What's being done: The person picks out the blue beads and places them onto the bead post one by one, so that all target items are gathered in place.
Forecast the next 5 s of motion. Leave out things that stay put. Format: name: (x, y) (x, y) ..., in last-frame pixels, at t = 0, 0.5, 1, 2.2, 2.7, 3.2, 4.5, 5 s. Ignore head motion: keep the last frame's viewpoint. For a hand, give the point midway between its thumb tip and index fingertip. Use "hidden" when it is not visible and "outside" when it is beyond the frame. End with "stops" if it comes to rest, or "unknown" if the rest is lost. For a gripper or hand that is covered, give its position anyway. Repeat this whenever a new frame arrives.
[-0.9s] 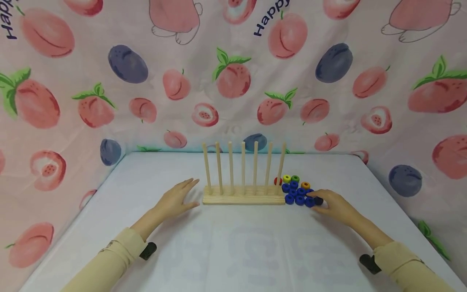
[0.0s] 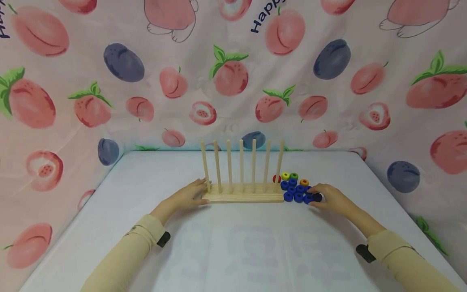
blue bead: (307, 199) (307, 198) (307, 199) (299, 197) (287, 200) (274, 200) (244, 194) (236, 192)
right hand: (310, 198) (309, 200) (309, 200) (300, 198) (287, 201) (274, 199) (244, 194) (236, 192)

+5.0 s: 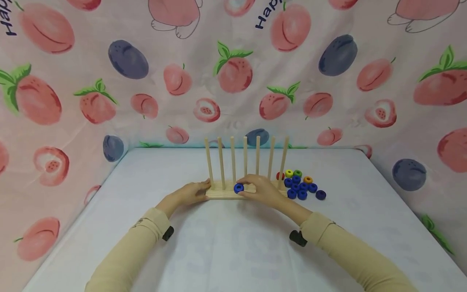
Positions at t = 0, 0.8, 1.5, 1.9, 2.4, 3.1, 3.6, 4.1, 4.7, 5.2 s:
blue bead: (239, 188) (229, 174) (219, 152) (218, 142) (217, 136) (218, 134) (219, 134) (219, 136) (223, 187) (223, 187)
right hand: (239, 188) (229, 175) (219, 152) (219, 144) (217, 137) (219, 134) (219, 134) (219, 135) (220, 135) (227, 135)

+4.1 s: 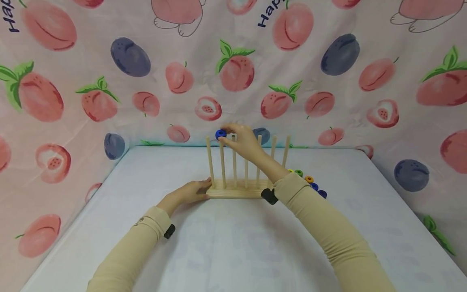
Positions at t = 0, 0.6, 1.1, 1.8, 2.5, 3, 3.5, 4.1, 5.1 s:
blue bead: (220, 135) (224, 186) stops
right hand: (221, 134) (222, 134) (229, 134) (249, 147) (276, 161) (292, 166) (302, 170) (312, 173) (315, 188)

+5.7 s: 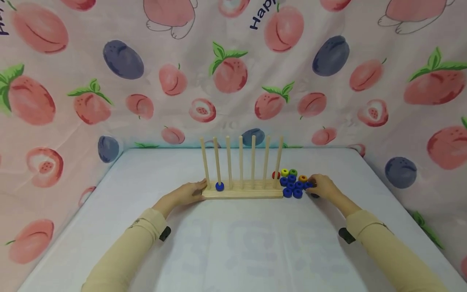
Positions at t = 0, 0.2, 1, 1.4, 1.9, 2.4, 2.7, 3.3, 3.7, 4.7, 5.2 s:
blue bead: (309, 184) (309, 185) (310, 182) (309, 180) (306, 181) (295, 184) (285, 183) (266, 187) (258, 186) (233, 180) (227, 179)
right hand: (308, 186) (309, 186) (310, 184) (309, 180) (305, 182) (294, 184) (286, 185) (266, 187) (258, 185) (234, 180) (227, 179)

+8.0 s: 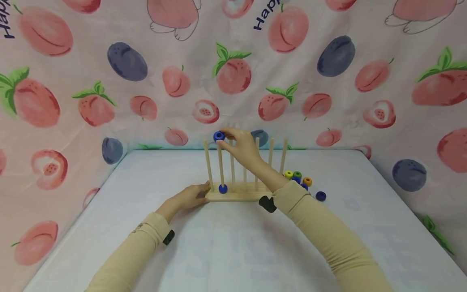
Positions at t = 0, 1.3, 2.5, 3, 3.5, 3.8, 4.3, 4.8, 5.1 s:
blue bead: (219, 137) (223, 185) stops
right hand: (219, 137) (219, 139) (233, 148) (252, 156) (266, 164) (274, 171) (289, 179) (303, 186) (307, 192)

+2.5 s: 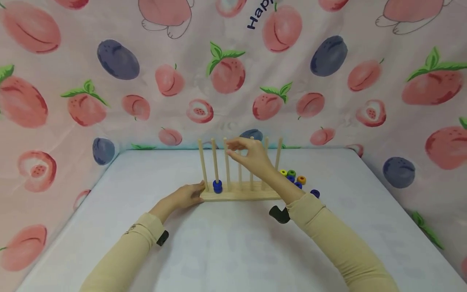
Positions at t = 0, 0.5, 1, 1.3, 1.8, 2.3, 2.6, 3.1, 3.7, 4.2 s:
right hand: (228, 148) (246, 155) (260, 164) (269, 170) (283, 178) (297, 185) (301, 190) (301, 192) (299, 194) (298, 195)

